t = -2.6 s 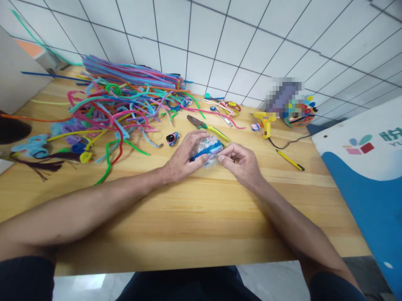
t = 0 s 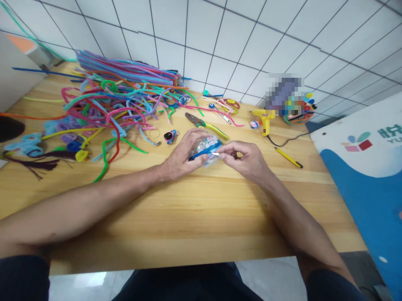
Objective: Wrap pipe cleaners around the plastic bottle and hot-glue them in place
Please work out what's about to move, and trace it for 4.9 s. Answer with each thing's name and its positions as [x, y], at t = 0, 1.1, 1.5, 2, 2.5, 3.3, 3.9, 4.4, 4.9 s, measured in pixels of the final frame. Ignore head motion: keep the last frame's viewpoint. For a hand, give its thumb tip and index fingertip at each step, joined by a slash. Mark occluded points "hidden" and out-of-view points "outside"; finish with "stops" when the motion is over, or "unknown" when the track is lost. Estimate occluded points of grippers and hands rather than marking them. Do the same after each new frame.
small metal scissors: [227, 155] [227, 155] [228, 154] [226, 155] [236, 147] [227, 143] [231, 142] stops
left hand: [208, 157]/[213, 137] [208, 157]/[212, 137] [207, 156]/[212, 137] [207, 155]/[210, 136] [207, 155]/[209, 136] [205, 157]/[202, 132] [206, 158]/[204, 132] [209, 160]/[204, 132] [212, 166]/[206, 133]
right hand: [220, 155]/[216, 154] [221, 155]/[214, 154] [221, 154]/[215, 153] [219, 155]/[215, 154] [230, 142]/[228, 140] [228, 147]/[225, 143] [232, 141]/[227, 138] stops

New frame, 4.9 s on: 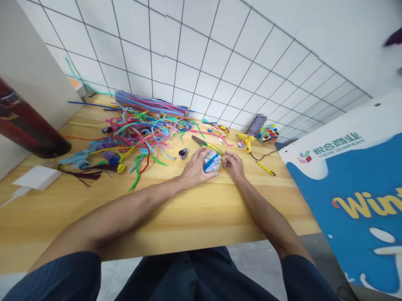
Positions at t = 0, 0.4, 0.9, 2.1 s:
clear plastic bottle piece wrapped with blue pipe cleaners: [212, 162] [209, 158] [210, 160] [206, 155]
small metal scissors: [226, 157] [225, 156] [219, 159] [229, 166]
left hand: [216, 175]/[212, 151] [213, 165]/[206, 146] [214, 168]/[207, 149] [211, 160]/[201, 143]
right hand: [227, 157]/[224, 154] [228, 156]/[225, 153] [223, 162]/[219, 159] [208, 181]/[208, 181]

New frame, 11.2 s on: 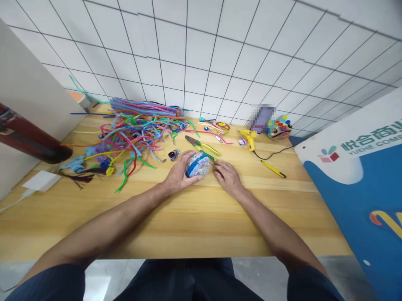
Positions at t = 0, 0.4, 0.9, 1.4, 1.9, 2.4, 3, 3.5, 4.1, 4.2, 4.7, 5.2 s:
left hand: [200, 176]/[196, 153] [195, 169]/[196, 154] [197, 170]/[191, 151] [199, 171]/[194, 151] [200, 175]/[194, 155] [202, 177]/[197, 156] [201, 175]/[197, 160] [199, 174]/[196, 161] [199, 173]/[195, 152] [199, 173]/[195, 153] [181, 159]/[186, 152] [189, 162]/[188, 154]
right hand: [215, 171]/[211, 167] [215, 173]/[212, 164] [213, 176]/[211, 163] [212, 175]/[211, 163] [211, 175]/[211, 163] [206, 164]/[208, 154] [205, 166]/[202, 156] [207, 162]/[200, 155] [209, 161]/[205, 154] [206, 163]/[204, 155] [206, 164]/[203, 158] [205, 166]/[204, 155]

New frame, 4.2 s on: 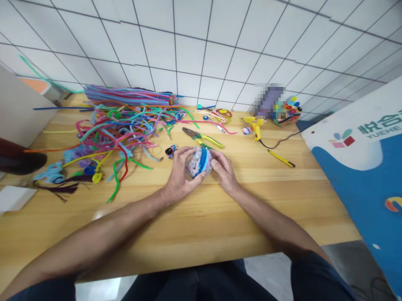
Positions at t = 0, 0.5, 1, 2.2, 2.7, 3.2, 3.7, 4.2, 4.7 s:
left hand: [204, 172]/[197, 150] [181, 158]/[186, 148] [191, 160]/[188, 150] [192, 162]/[189, 146] [188, 157]/[186, 143] [201, 172]/[192, 144] [202, 172]/[188, 146] [200, 170]/[188, 148] [200, 169]/[190, 148]
right hand: [211, 160]/[206, 150] [210, 162]/[206, 153] [210, 164]/[207, 150] [206, 168]/[208, 152] [206, 164]/[206, 150] [219, 153]/[209, 150] [210, 163]/[208, 150] [210, 162]/[209, 149] [212, 160]/[211, 149]

